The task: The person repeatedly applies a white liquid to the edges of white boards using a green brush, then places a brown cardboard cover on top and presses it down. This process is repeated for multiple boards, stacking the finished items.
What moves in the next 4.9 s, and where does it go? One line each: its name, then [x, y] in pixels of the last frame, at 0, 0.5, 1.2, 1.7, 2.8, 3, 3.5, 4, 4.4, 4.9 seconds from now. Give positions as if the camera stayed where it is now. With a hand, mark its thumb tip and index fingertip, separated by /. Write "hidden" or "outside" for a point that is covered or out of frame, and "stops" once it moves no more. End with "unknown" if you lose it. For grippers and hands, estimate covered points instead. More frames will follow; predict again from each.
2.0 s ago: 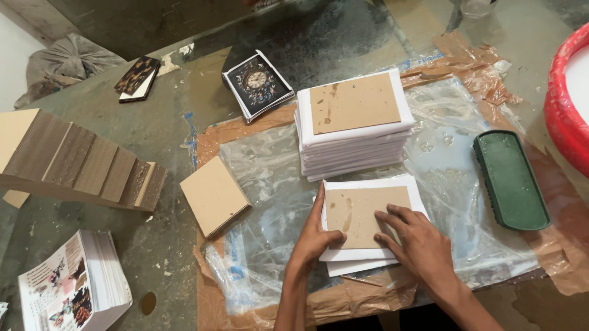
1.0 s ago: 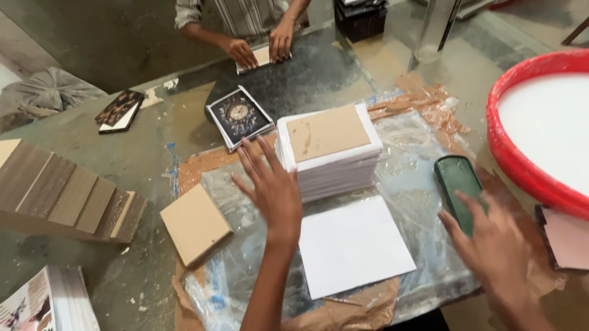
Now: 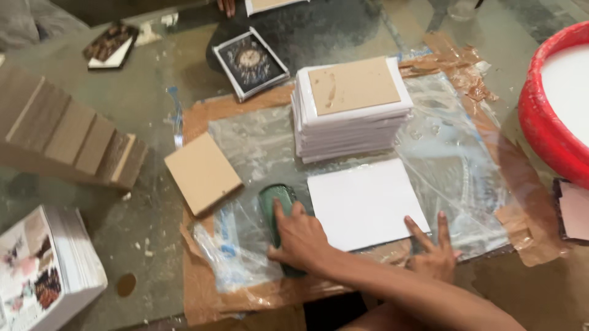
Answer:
green brush: [281, 219] [476, 157] stops
brown cardboard cover: [203, 173] [198, 172] [328, 149] [364, 198] [364, 193] [365, 193] [365, 194] [364, 194] [363, 196] [362, 200]
left hand: [454, 256]/[433, 224] [239, 179]/[205, 192] [296, 208]/[296, 183] [341, 242]/[349, 217] [336, 230]/[330, 207] [330, 242]/[335, 229] [331, 243]/[334, 236] [339, 233]/[332, 228] [348, 220]/[337, 201] [334, 217]/[317, 188]
right hand: [276, 253]/[285, 202] [435, 195]/[440, 163] [418, 197]/[406, 183] [398, 206]/[399, 189] [369, 213]/[365, 189] [368, 211]/[365, 189] [368, 212]/[366, 190] [368, 211]/[365, 189] [375, 221]/[372, 201] [408, 209]/[405, 195]

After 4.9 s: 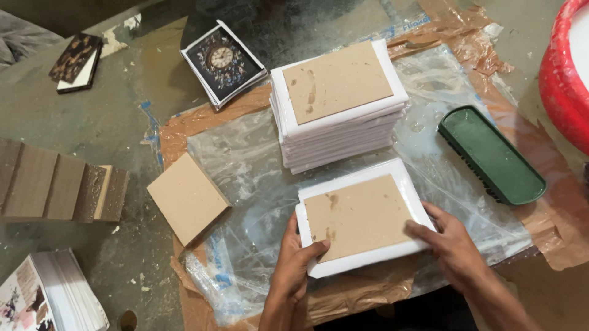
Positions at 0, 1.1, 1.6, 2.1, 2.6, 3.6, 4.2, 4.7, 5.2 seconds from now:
green brush: [492, 154] [492, 154] [492, 154] [347, 201] [438, 170] [483, 147] stops
brown cardboard cover: [357, 219] [336, 83] stops
brown cardboard cover: [188, 199] [188, 199] [188, 199] [188, 199] [188, 199] [180, 187] [170, 185] [353, 205] [365, 209]
white sheet: [361, 220] [338, 86] stops
left hand: [327, 245]/[306, 207] [314, 242]/[289, 215] [329, 251]/[301, 208] [332, 273]/[305, 217] [461, 265]/[442, 214] [222, 193]/[201, 207] [200, 199]/[191, 214] [324, 239]/[325, 220] [347, 254]/[350, 227]
right hand: [409, 227]/[406, 204] [421, 226]/[418, 193] [451, 204]/[460, 168] [347, 240]/[349, 181] [426, 192]/[455, 135] [426, 206]/[430, 171] [406, 226]/[397, 200] [421, 211]/[412, 188] [414, 216]/[405, 188]

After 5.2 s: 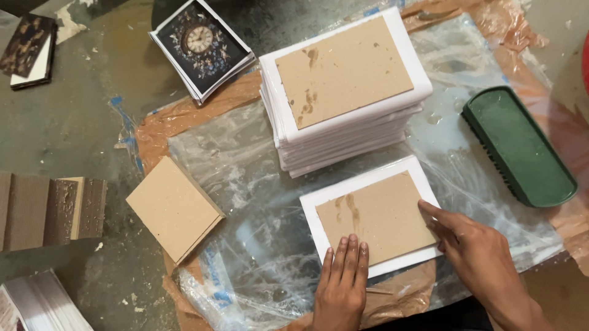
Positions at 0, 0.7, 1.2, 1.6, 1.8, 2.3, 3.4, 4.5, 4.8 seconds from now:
brown cardboard cover: [375, 219] [373, 223] [379, 224] [378, 225] [379, 226] [380, 227] [374, 232] [355, 158] [336, 86]
white sheet: [375, 219] [375, 219] [375, 219] [375, 219] [375, 219] [375, 219] [375, 223] [355, 158] [337, 87]
left hand: [358, 274]/[360, 245] [345, 267]/[351, 242] [336, 231]/[303, 203] [336, 233]/[303, 204] [335, 232]/[303, 205] [335, 233]/[306, 208] [319, 221]/[307, 212] [312, 198]/[272, 145] [303, 109]/[266, 90]
right hand: [435, 233]/[424, 201] [423, 229]/[425, 213] [370, 254]/[368, 208] [369, 254]/[367, 208] [369, 254]/[367, 209] [369, 256]/[367, 209] [367, 256]/[367, 210] [413, 168]/[428, 103] [379, 88]/[399, 46]

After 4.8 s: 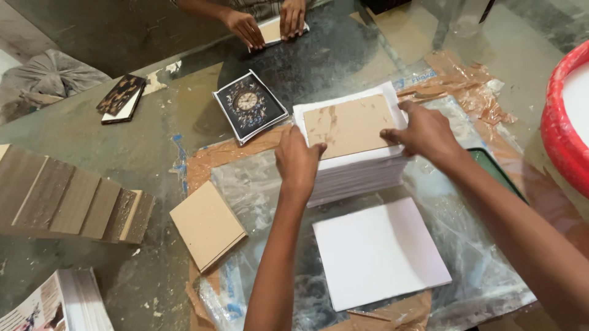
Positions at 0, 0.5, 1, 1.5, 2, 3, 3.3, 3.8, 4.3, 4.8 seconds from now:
green brush: [492, 170] [485, 189] [407, 240] [331, 252] [490, 198] [508, 205] stops
brown cardboard cover: [208, 226] [208, 226] [208, 226] [208, 226] [208, 226] [210, 206] [207, 206] [373, 243] stops
left hand: [324, 141]/[298, 126] [337, 291]/[320, 227] [332, 299]/[318, 238] [503, 289]/[461, 244] [333, 324]/[320, 293] [239, 215]/[189, 230] [236, 212]/[216, 225] [344, 287]/[347, 259] [357, 292]/[364, 263] [352, 290]/[364, 261]
right hand: [383, 131]/[400, 103] [477, 219]/[482, 176] [396, 272]/[400, 219] [321, 289]/[338, 227] [472, 226]/[491, 185] [474, 285]/[495, 253] [458, 292]/[471, 257] [448, 257]/[429, 240] [428, 264]/[427, 243] [426, 263]/[421, 237]

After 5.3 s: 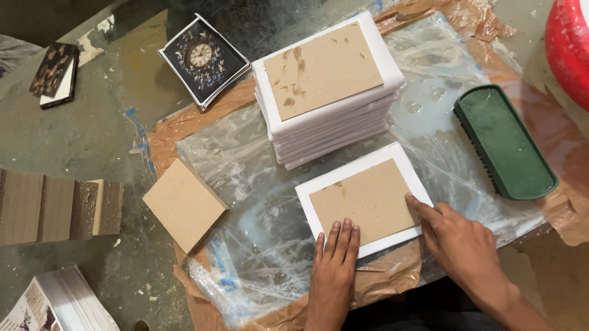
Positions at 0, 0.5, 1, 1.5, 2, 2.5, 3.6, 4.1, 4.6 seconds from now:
white sheet: [365, 204] [365, 204] [365, 204] [365, 204] [375, 208] [376, 211] [374, 208] [373, 208] [371, 203]
left hand: [345, 259]/[353, 226] [324, 213]/[298, 187] [328, 212]/[299, 190] [328, 212]/[298, 198] [328, 214]/[306, 208] [342, 249]/[316, 233] [328, 236]/[320, 240] [342, 235]/[313, 206] [337, 234]/[315, 208]
right hand: [425, 225]/[411, 197] [363, 228]/[356, 193] [360, 237]/[351, 196] [360, 236]/[352, 196] [363, 238]/[353, 198] [360, 241]/[353, 201] [362, 243]/[355, 202] [380, 272]/[369, 254] [452, 239]/[439, 219]

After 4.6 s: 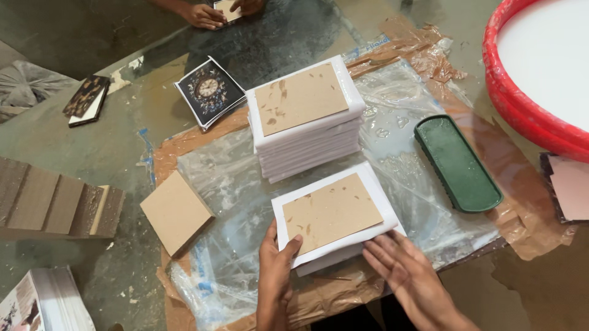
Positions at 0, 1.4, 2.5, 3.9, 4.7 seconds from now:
green brush: [457, 164] [457, 164] [456, 158] [307, 215] [458, 150]
brown cardboard cover: [331, 213] [302, 99] stops
white sheet: [336, 215] [304, 102] stops
left hand: [300, 239]/[286, 218] [277, 184]/[246, 145] [310, 266]/[291, 210] [396, 299]/[386, 268] [206, 202]/[174, 208]
right hand: [397, 245]/[394, 232] [401, 148]/[421, 111] [450, 187]/[452, 145] [304, 243]/[318, 206] [445, 178]/[463, 163]

